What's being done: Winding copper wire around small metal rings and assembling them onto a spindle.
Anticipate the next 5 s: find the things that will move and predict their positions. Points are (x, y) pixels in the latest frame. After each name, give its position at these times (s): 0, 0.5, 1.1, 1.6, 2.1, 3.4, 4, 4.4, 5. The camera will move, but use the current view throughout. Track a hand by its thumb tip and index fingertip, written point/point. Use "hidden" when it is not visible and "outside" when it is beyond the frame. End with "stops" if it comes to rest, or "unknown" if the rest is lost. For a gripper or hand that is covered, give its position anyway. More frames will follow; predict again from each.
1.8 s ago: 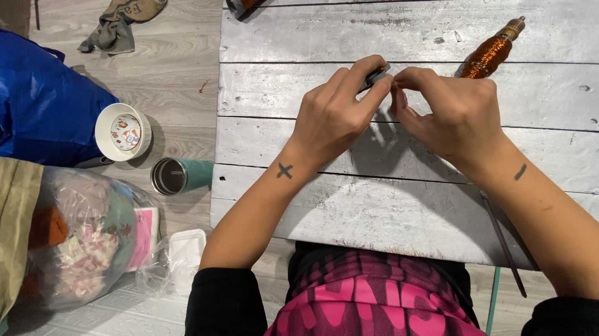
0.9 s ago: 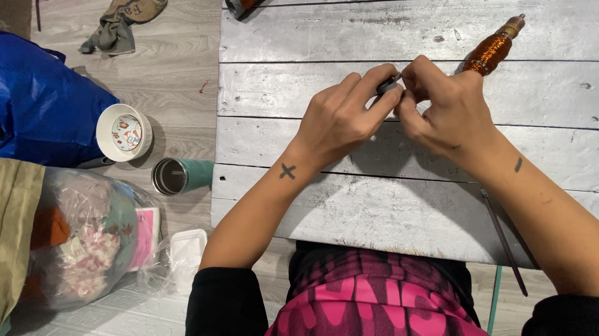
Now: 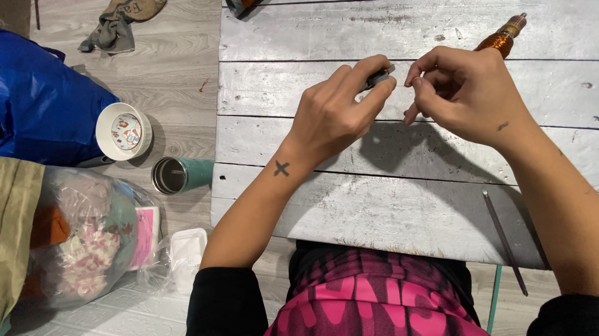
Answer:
copper-wrapped metal ring cluster: (377, 77) (366, 76) (350, 62) (345, 56) (328, 33) (271, 1) outside outside outside
left hand: (378, 80)/(387, 79) (381, 80)/(390, 80) (361, 65)/(376, 65) (359, 58)/(370, 57) (335, 45)/(353, 31) (281, 19)/(296, 6) (248, 2)/outside (259, 3)/outside outside
right hand: (419, 89)/(413, 88) (416, 85)/(419, 68) (435, 68)/(425, 69) (433, 94)/(425, 88) (383, 126)/(423, 156) (335, 72)/(339, 10) (268, 37)/(302, 74) (282, 73)/(310, 109) (329, 125)/(358, 158)

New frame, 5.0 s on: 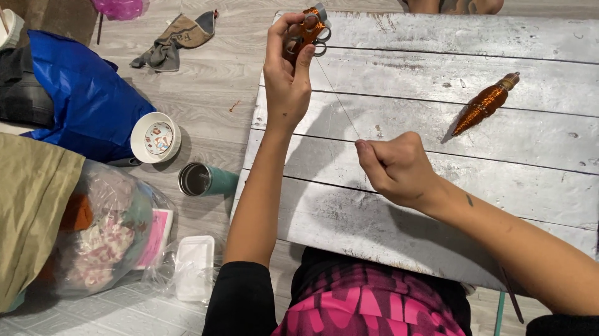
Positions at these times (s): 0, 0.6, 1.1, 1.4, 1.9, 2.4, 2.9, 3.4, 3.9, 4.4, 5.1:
copper-wrapped metal ring cluster: (308, 35) (304, 38) (325, 40) (345, 52) (327, 41) (314, 37) (350, 55) (329, 45) (318, 42) (299, 34) (347, 52)
left hand: (314, 46)/(303, 16) (310, 45)/(300, 20) (330, 53)/(324, 26) (345, 69)/(342, 40) (333, 51)/(323, 28) (320, 48)/(309, 24) (355, 69)/(350, 43) (333, 55)/(324, 32) (324, 49)/(315, 28) (306, 42)/(294, 19) (353, 64)/(347, 40)
right hand: (361, 147)/(381, 177) (373, 162)/(391, 186) (386, 148)/(403, 76) (350, 74)/(344, 94) (359, 90)/(359, 112) (356, 118)/(352, 111) (358, 99)/(370, 81) (363, 96)/(370, 66) (359, 102)/(361, 59) (360, 105)/(368, 38) (357, 106)/(363, 55)

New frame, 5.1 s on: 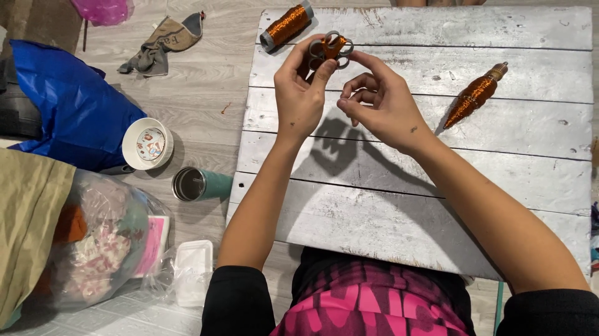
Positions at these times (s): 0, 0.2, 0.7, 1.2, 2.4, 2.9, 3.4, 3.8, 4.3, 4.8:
copper-wrapped metal ring cluster: (330, 51) (331, 51) (344, 59) (299, 38) (347, 60) (359, 73) (392, 90) (396, 97) (389, 110) (386, 109)
thin flat metal rod: (488, 261) (488, 261) (488, 261) (488, 261) (488, 261) (488, 261) (488, 261) (541, 265) (510, 212) (487, 231)
white plank-patterned low table: (416, 125) (416, 125) (416, 125) (416, 125) (416, 125) (416, 125) (416, 125) (416, 125) (416, 134) (414, 148)
left hand: (337, 63)/(329, 39) (337, 64)/(330, 38) (348, 72)/(342, 46) (305, 45)/(296, 23) (351, 73)/(346, 44) (363, 85)/(361, 54) (395, 105)/(397, 73) (400, 112)/(402, 79) (393, 124)/(395, 98) (392, 121)/(390, 98)
right hand: (343, 105)/(346, 54) (344, 102)/(360, 39) (348, 95)/(345, 111) (348, 120)/(351, 129) (359, 111)/(357, 120) (371, 154)/(371, 159) (489, 257)/(537, 226) (501, 246)/(508, 239) (388, 269)/(395, 233) (395, 258)/(394, 244)

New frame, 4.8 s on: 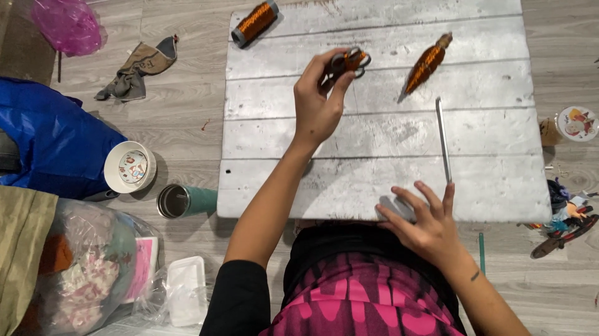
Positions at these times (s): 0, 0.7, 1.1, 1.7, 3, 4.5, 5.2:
copper-wrapped metal ring cluster: (348, 63) (351, 98) (325, 134) (320, 156) (332, 190) (322, 198) (332, 202)
white plank-patterned low table: (378, 100) (384, 83) stops
left hand: (355, 76)/(349, 51) (357, 112)/(350, 82) (331, 144)/(321, 122) (326, 162)/(318, 144) (337, 196)/(331, 179) (324, 203)/(319, 190) (334, 211)/(336, 194)
right hand: (382, 221)/(378, 205) (381, 261)/(374, 245) (388, 255)/(385, 244) (366, 273)/(375, 275) (339, 191)/(341, 200) (337, 208)/(353, 215) (332, 212)/(331, 219)

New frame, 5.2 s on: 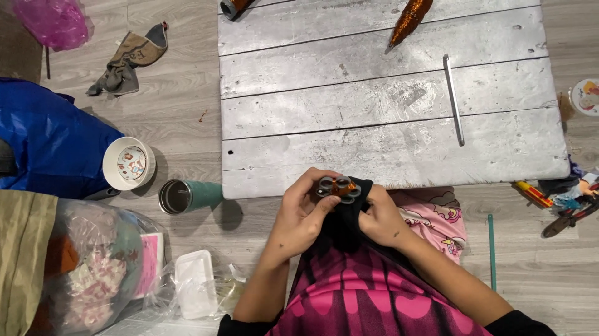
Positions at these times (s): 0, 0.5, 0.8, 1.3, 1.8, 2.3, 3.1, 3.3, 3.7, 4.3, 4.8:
copper-wrapped metal ring cluster: (339, 189) (339, 209) (309, 217) (207, 27) (335, 15) (333, 16) (348, 47) (341, 39) (320, 22) (329, 36) (330, 37)
left hand: (343, 198)/(343, 180) (338, 221)/(346, 202) (314, 233)/(312, 205) (217, 38)/(200, 1) (342, 30)/outside (338, 27)/outside (345, 59)/(345, 41) (337, 49)/(337, 27) (318, 30)/(313, 13) (328, 42)/(328, 24) (336, 43)/(330, 23)
right hand: (340, 202)/(339, 209) (353, 221)/(350, 217) (351, 221)/(334, 204) (414, 261)/(398, 258) (355, 97)/(369, 17) (344, 84)/(342, 87) (363, 12)/(357, 17) (360, 44)/(354, 48) (344, 71)/(342, 72) (345, 13)/(340, 12) (343, 4)/(337, 4)

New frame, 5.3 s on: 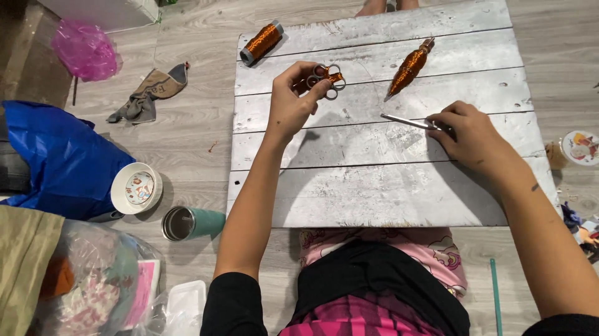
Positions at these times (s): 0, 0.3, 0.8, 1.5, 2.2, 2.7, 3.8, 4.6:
copper-wrapped metal ring cluster: (325, 81) (320, 80) (335, 84) (339, 83) (332, 71) (345, 91) (341, 84) (354, 100)
thin flat metal rod: (423, 126) (448, 118) (481, 101) (477, 106) stops
left hand: (330, 83)/(326, 75) (325, 82)/(320, 73) (339, 88)/(334, 79) (347, 85)/(342, 76) (334, 76)/(326, 67) (348, 91)/(342, 84) (332, 82)/(332, 77) (353, 98)/(354, 95)
right hand: (432, 133)/(429, 122) (465, 124)/(456, 113) (500, 107)/(495, 106) (361, 71)/(357, 51) (351, 108)/(351, 110) (362, 91)/(358, 96) (355, 115)/(355, 116) (367, 77)/(362, 82)

